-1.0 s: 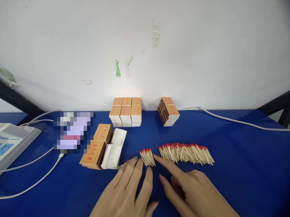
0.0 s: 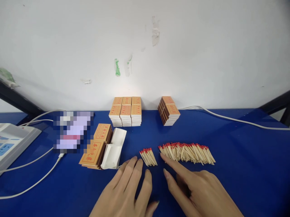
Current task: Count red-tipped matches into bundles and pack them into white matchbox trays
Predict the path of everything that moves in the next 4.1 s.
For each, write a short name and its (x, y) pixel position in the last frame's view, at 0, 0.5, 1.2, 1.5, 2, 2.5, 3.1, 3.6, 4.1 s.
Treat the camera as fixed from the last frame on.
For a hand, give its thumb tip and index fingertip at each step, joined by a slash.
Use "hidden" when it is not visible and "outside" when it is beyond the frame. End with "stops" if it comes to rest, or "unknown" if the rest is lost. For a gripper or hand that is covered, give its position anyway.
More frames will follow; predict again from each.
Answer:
left hand: (153, 192)/(149, 170) (153, 192)/(149, 171) (154, 196)/(149, 173) (155, 195)/(150, 171) (158, 199)/(149, 171) stops
right hand: (168, 172)/(159, 155) (168, 173)/(158, 154) (169, 173)/(162, 152) (167, 174)/(161, 152) (166, 176)/(160, 154) (163, 180)/(154, 155) (169, 165)/(163, 162) (167, 162)/(162, 158) (165, 163)/(160, 158)

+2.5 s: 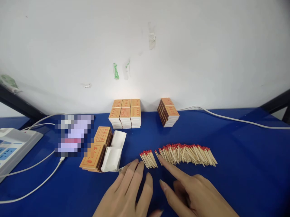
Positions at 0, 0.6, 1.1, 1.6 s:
right hand: (163, 182)/(154, 157) (169, 168)/(164, 164) (167, 164)/(162, 160) (165, 165)/(161, 160)

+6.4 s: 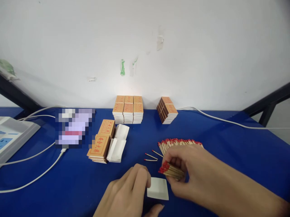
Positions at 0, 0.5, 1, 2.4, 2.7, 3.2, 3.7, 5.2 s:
bundle of red-tipped matches: (172, 171) (154, 186) hidden (158, 178) (159, 179) (160, 179) (160, 176) (160, 188)
white matchbox tray: (158, 189) (154, 192) (157, 190) (158, 179) (159, 180) (160, 179) (160, 177) (160, 188)
left hand: (149, 195)/(148, 187) (141, 194)/(143, 189) (145, 193)/(146, 188) (149, 185)/(151, 172) (152, 186)/(153, 170) (147, 184)/(150, 176) (151, 185)/(154, 172) (161, 193)/(155, 181)
right hand: (172, 178)/(168, 175) (167, 194)/(156, 193) unknown

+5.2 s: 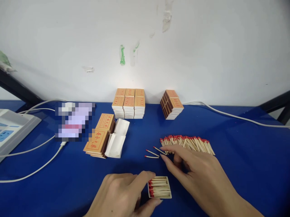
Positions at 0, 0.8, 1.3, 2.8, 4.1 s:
bundle of red-tipped matches: (159, 187) (160, 188) (156, 182) (155, 175) (146, 137)
white matchbox tray: (159, 187) (160, 189) (156, 182) (155, 175) (146, 137)
few loose red-tipped matches: (153, 154) (152, 155) (158, 161) hidden hidden
left hand: (160, 193)/(155, 179) (149, 197)/(153, 184) (148, 191)/(150, 177) (136, 182)/(146, 157) (140, 182)/(141, 196)
right hand: (166, 153)/(161, 152) (153, 157)/(155, 155) (163, 161)/(161, 162) (163, 186)/(151, 163) (149, 146)/(145, 132)

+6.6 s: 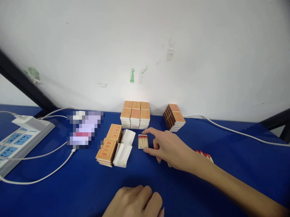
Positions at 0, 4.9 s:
right hand: (144, 149)/(143, 138) (187, 157)/(185, 159)

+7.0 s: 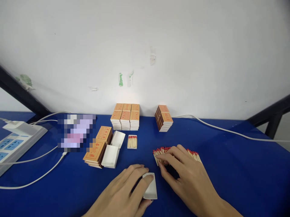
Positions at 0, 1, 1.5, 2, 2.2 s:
right hand: (162, 159)/(160, 162) (165, 159)/(163, 163) (166, 160)/(163, 164) (166, 161)/(163, 165) (170, 156)/(166, 160)

